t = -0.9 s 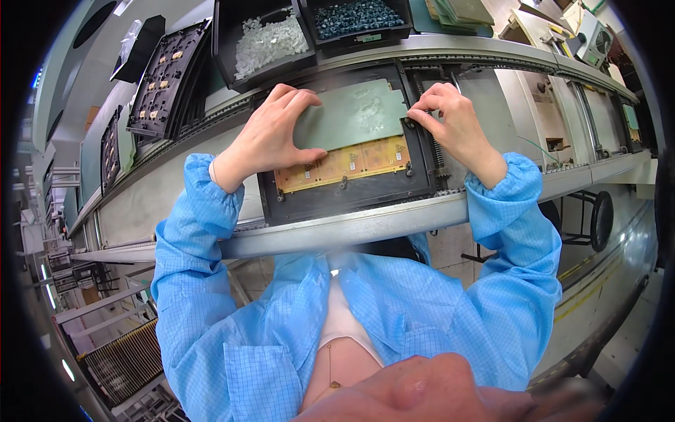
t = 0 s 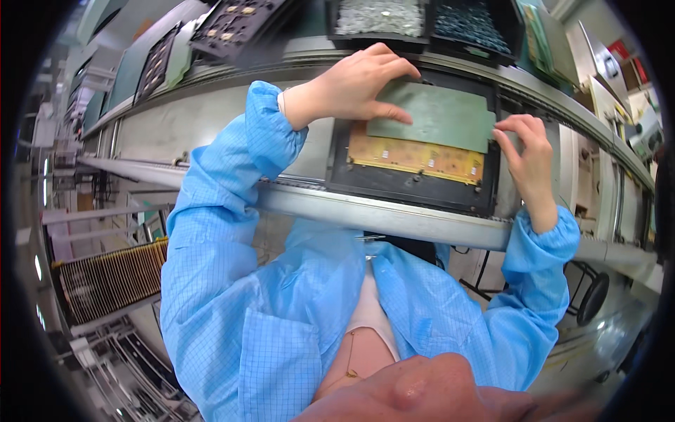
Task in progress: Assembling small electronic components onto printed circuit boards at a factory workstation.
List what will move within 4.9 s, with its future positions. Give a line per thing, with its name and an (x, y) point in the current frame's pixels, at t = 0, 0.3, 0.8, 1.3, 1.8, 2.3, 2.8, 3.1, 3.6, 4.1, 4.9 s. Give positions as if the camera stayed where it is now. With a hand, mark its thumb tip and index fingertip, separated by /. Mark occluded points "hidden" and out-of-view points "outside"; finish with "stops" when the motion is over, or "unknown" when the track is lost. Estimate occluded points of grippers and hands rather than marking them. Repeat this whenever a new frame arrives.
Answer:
green cover plate: (432, 116) (417, 115) (417, 113) (420, 114) (421, 115) (421, 115) (421, 115) (421, 115) (442, 117) (544, 158) (570, 203)
black carrier tray: (413, 187) (413, 187) (413, 187) (413, 187) (413, 187) (413, 187) (413, 187) (413, 187) (434, 170) (535, 217) (558, 259)
yellow circuit board panel: (417, 157) (417, 157) (417, 157) (417, 157) (417, 157) (417, 157) (417, 157) (417, 157) (445, 154) (552, 207) (565, 229)
black carrier tray: (241, 21) (241, 21) (241, 21) (241, 21) (241, 21) (241, 21) (241, 21) (241, 21) (241, 21) (252, 10) (275, 152)
left hand: (402, 127)/(412, 75) (363, 137)/(380, 81) (365, 132)/(383, 82) (362, 132)/(382, 79) (346, 128)/(356, 81) (360, 135)/(383, 85) (361, 135)/(380, 82) (354, 131)/(361, 79) (205, 53)/(201, 62) (240, 39)/(243, 56) (216, 167)/(232, 159)
right hand: (500, 135)/(504, 127) (460, 148)/(467, 102) (453, 150)/(464, 98) (453, 150)/(464, 102) (489, 155)/(493, 143) (485, 152)/(492, 144) (480, 148)/(492, 143) (504, 138)/(501, 134) (354, 181)/(360, 163) (477, 186)/(485, 184) (426, 137)/(413, 134)

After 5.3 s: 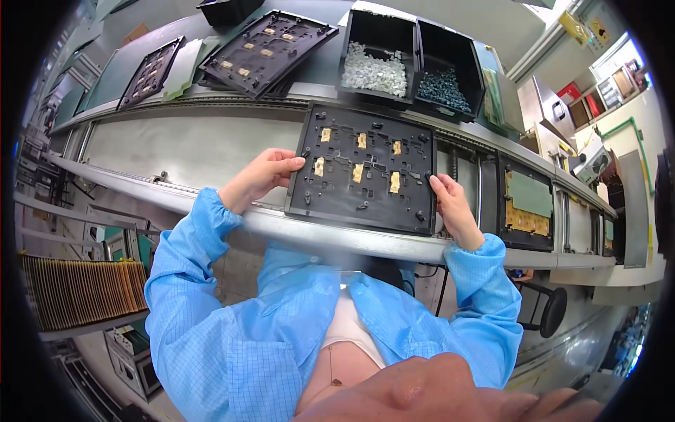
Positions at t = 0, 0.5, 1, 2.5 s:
black carrier tray: (363, 169) (384, 163) (376, 146) (376, 146)
left hand: (303, 159)/(312, 164) (329, 151)/(324, 158) (64, 269)/(50, 267) (348, 186)/(355, 163)
right hand: (432, 179)/(424, 178) (447, 172)/(442, 169) (463, 124)/(468, 114) (412, 149)/(404, 128)

